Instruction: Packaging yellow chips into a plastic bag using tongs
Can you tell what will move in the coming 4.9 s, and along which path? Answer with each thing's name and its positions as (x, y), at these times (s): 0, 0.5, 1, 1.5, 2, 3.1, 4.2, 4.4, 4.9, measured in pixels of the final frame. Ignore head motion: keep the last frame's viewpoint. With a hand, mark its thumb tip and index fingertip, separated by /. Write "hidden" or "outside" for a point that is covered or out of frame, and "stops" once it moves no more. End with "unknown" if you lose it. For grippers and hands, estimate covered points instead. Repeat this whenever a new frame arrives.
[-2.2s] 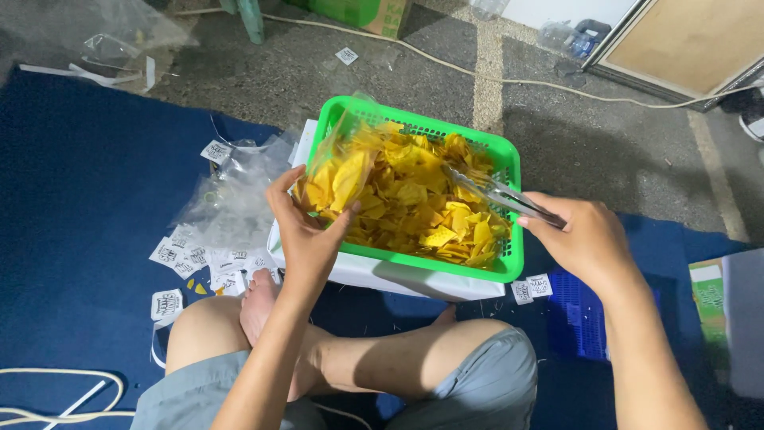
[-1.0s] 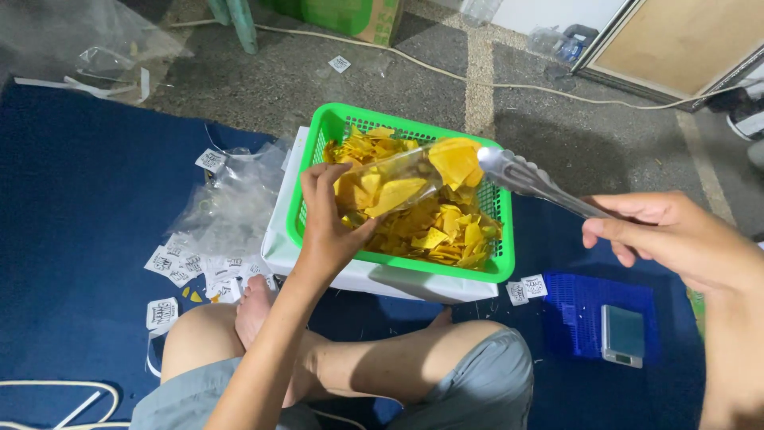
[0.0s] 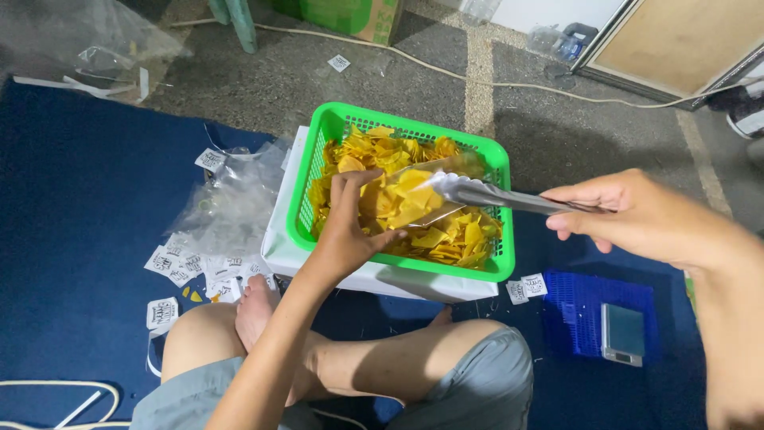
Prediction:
clear plastic bag of chips: (408, 196) (407, 197) (401, 188) (345, 148) (344, 150) (384, 178) (401, 185) (400, 180) (441, 206)
metal tongs: (511, 199) (503, 196) (526, 184) (543, 197) (535, 196) (550, 188) (549, 183) (523, 173) (571, 180)
left hand: (405, 234)/(382, 174) (393, 230)/(377, 173) (400, 222)/(368, 169) (353, 193)/(306, 159) (352, 195)/(305, 159) (365, 216)/(340, 166) (388, 217)/(359, 179) (399, 222)/(360, 184) (401, 233)/(403, 208)
right hand: (553, 224)/(532, 206) (550, 220)/(524, 203) (556, 207)/(549, 183) (567, 225)/(572, 187) (553, 215)/(549, 186) (587, 217)/(576, 180) (584, 240)/(573, 163) (531, 250)/(527, 182) (477, 205)/(524, 172)

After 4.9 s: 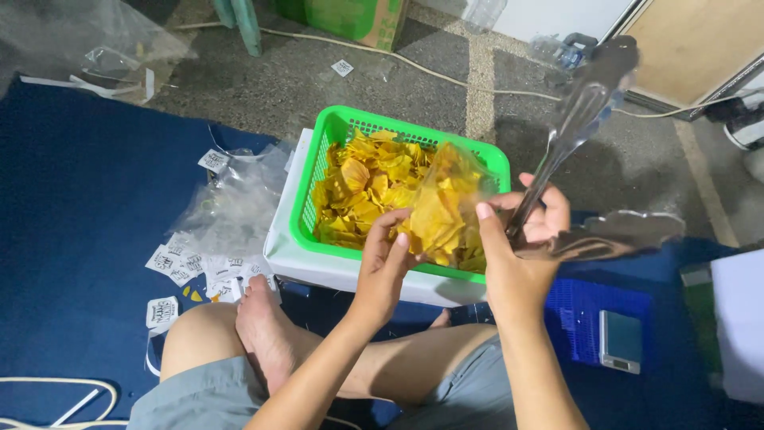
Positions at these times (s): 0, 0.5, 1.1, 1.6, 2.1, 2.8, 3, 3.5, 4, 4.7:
clear plastic bag of chips: (444, 209) (443, 213) (441, 211) (428, 204) (428, 204) (440, 211) (456, 214) (463, 211) (444, 218) (334, 171)
metal tongs: (573, 185) (584, 184) (589, 194) (517, 201) (510, 227) (533, 252) (553, 264) (554, 274) (540, 261) (527, 201)
left hand: (404, 234)/(406, 210) (443, 271)/(427, 211) (446, 261)/(428, 211) (433, 255)/(413, 212) (432, 254)/(415, 215) (437, 260)/(421, 219) (445, 268)/(422, 198) (433, 255)/(407, 215) (440, 284)/(408, 216) (357, 218)/(327, 169)
right hand: (480, 208)/(527, 176) (480, 207)/(524, 170) (485, 207)/(533, 176) (454, 239)/(481, 203) (448, 257)/(474, 219) (455, 250)/(492, 227) (469, 248)/(505, 233) (471, 256)/(498, 246) (450, 268)/(479, 247) (522, 242)/(541, 209)

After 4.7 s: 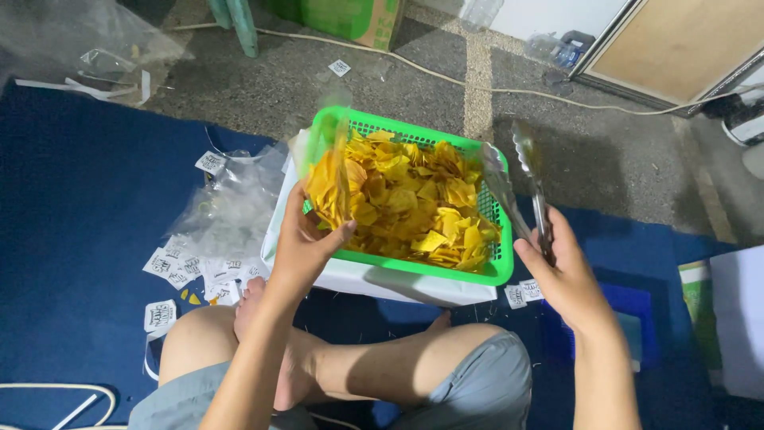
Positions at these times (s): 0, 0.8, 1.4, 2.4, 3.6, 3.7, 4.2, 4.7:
clear plastic bag of chips: (328, 173) (324, 173) (333, 171) (388, 186) (363, 162) (356, 161) (326, 156) (305, 150)
metal tongs: (524, 201) (470, 207) (471, 205) (549, 173) (538, 195) (530, 224) (444, 205) (406, 177)
left hand: (353, 221)/(321, 171) (349, 218)/(313, 169) (355, 225)/(319, 176) (372, 235)/(361, 174) (360, 216)/(332, 162) (360, 214)/(327, 163) (351, 202)/(307, 158) (330, 207)/(284, 163)
right hand: (519, 242)/(537, 209) (491, 227)/(485, 198) (502, 218)/(499, 215) (625, 175)/(598, 158) (584, 221)/(575, 171) (564, 243)/(550, 205) (474, 233)/(469, 193) (423, 197)/(423, 174)

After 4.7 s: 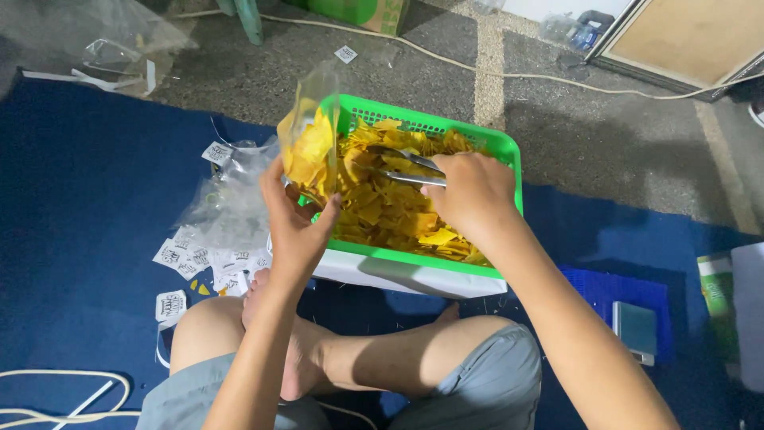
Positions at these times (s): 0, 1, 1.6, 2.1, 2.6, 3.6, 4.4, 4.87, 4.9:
clear plastic bag of chips: (312, 141) (309, 143) (331, 151) (391, 168) (417, 178) (359, 154) (355, 151) (401, 178) (401, 177)
metal tongs: (415, 168) (387, 181) (463, 157) (530, 186) (526, 200) (559, 201) (519, 202) (559, 193) (557, 191)
large round yellow chip: hidden hidden (385, 122) (432, 144) (426, 172) (359, 159) (351, 152) (401, 180) (401, 180)
left hand: (337, 200)/(290, 154) (339, 200)/(291, 155) (342, 205)/(293, 149) (372, 210)/(344, 165) (390, 217)/(370, 177) (380, 214)/(337, 174) (368, 203)/(325, 159) (394, 221)/(362, 172) (395, 222)/(363, 173)
right hand: (433, 189)/(433, 165) (421, 189)/(419, 188) (494, 191)/(492, 164) (574, 232)/(560, 204) (577, 240)/(555, 215) (578, 241)/(591, 203) (538, 224)/(540, 197) (593, 248)/(585, 223) (592, 247)/(586, 215)

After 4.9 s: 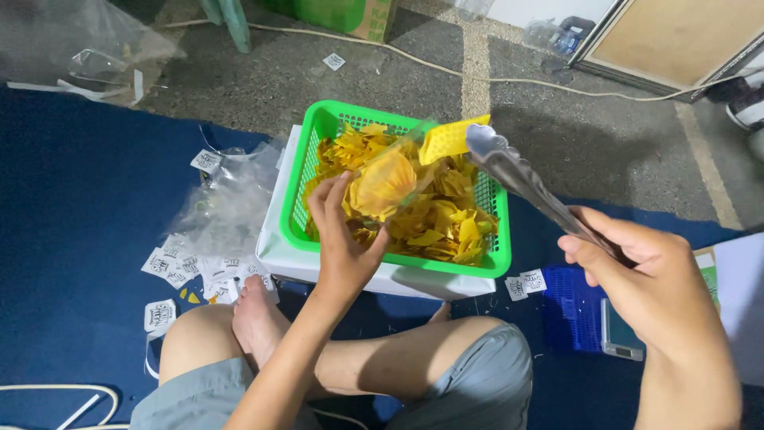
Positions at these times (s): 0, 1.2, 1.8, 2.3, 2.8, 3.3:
clear plastic bag of chips: (386, 179) (412, 178) (393, 175) (382, 167) (399, 183) (457, 221)
metal tongs: (537, 189) (580, 188) (515, 197) (519, 218) (537, 213) (528, 186)
long yellow chip: (451, 140) (416, 166) hidden hidden hidden hidden
left hand: (382, 224)/(348, 176) (414, 229)/(376, 180) (403, 225)/(369, 183) (393, 214)/(354, 176) (406, 231)/(371, 192) (461, 283)/(435, 215)
right hand: (571, 243)/(565, 211) (610, 232)/(618, 190) (524, 258)/(527, 215) (538, 267)/(548, 222) (543, 263)/(550, 222) (467, 233)/(488, 201)

